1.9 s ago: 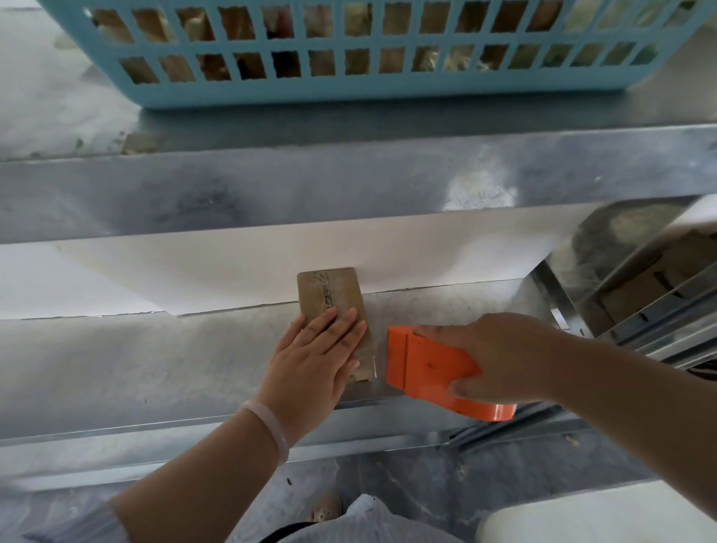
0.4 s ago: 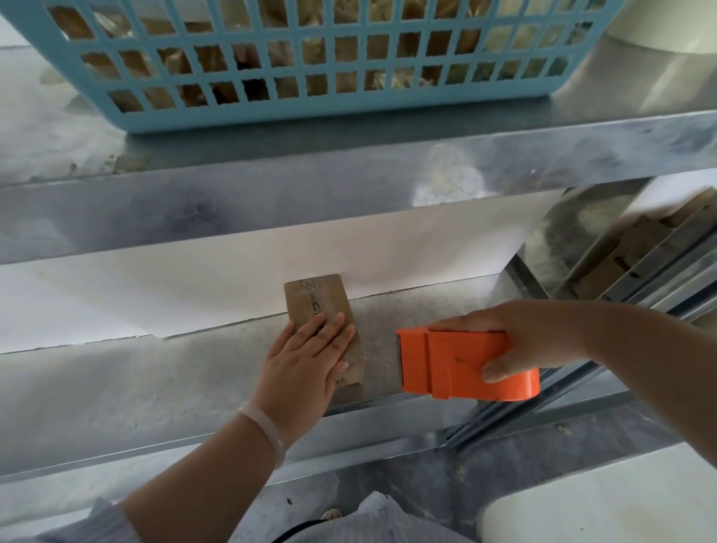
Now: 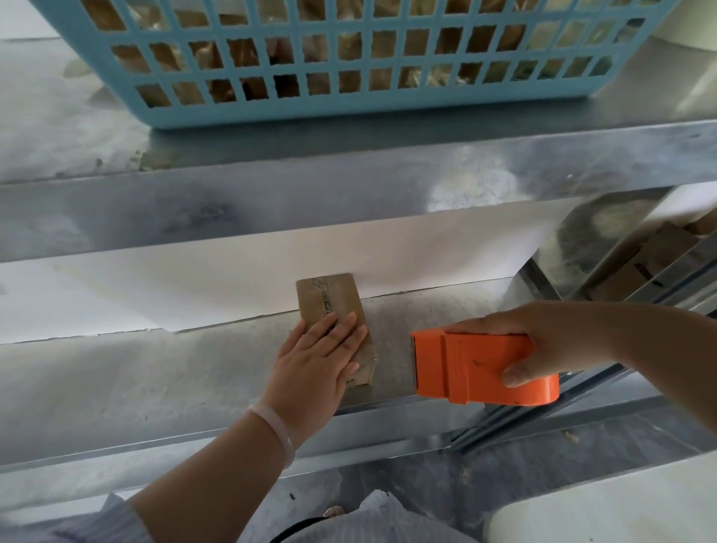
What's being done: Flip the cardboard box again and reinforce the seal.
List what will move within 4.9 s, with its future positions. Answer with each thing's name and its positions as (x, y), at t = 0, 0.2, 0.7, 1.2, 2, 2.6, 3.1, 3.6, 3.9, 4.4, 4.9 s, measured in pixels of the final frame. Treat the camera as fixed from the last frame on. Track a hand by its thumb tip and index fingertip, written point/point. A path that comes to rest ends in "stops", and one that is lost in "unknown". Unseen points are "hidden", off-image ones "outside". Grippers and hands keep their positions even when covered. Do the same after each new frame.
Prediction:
orange tape dispenser: hidden hidden (453, 369) (418, 345) (451, 321) (446, 319) (440, 314) stops
left hand: (350, 359)/(357, 330) (348, 361)/(356, 332) (349, 359)/(357, 329) (350, 358)/(358, 328) (348, 362)/(361, 336) (350, 359)/(361, 329) (355, 358)/(352, 310) (341, 335)/(305, 304) (339, 346)/(306, 295) (332, 357)/(307, 306) (318, 365)/(309, 304)

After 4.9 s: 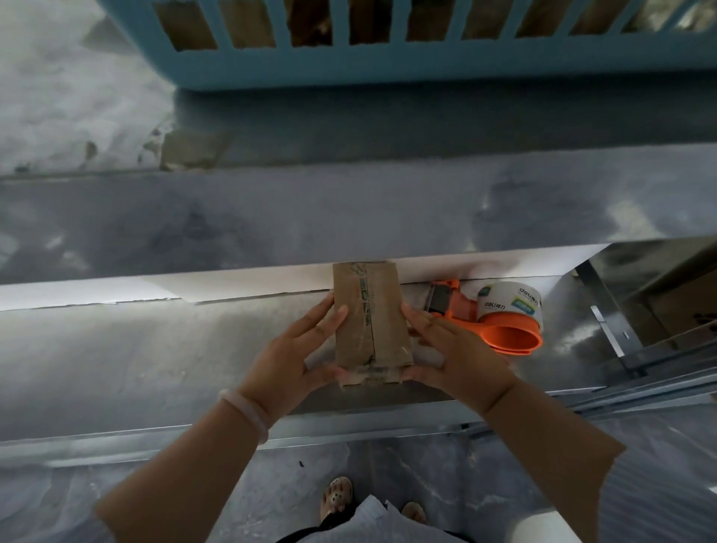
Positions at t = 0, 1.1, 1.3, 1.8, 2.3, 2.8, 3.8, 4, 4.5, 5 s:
small brown cardboard box: (371, 320) (370, 319) (370, 322) (367, 324) (368, 332) (352, 357) (356, 356) (360, 355) (356, 355) (189, 382)
left hand: (348, 366)/(342, 298) (382, 353)/(354, 303) (374, 369)/(369, 321) (363, 373)/(367, 338) (381, 382)/(384, 367) (394, 409)/(390, 378) (326, 340)/(323, 309) (325, 342)/(323, 310) (340, 388)/(319, 311) (194, 429)/(120, 366)
right hand: (398, 369)/(409, 295) (380, 359)/(386, 310) (389, 371)/(389, 323) (405, 358)/(391, 319) (402, 366)/(391, 352) (421, 355)/(403, 329) (386, 337)/(395, 299) (388, 335)/(406, 294) (385, 345)/(416, 293) (246, 401)/(240, 326)

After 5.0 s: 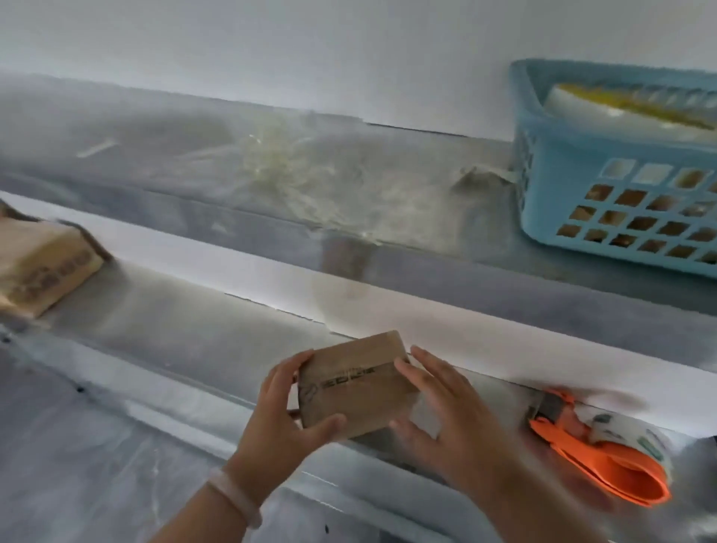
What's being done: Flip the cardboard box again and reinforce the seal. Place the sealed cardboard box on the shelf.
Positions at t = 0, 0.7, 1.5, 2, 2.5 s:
small brown cardboard box: (355, 386) outside (35, 273) (26, 273) (19, 270)
left hand: (347, 423)/(315, 356) outside (45, 285)/(7, 270) (21, 303)/(43, 281) (23, 293)/(37, 267)
right hand: (393, 418)/(398, 360) outside (16, 279)/(52, 251) outside/(51, 253) outside/(28, 264)

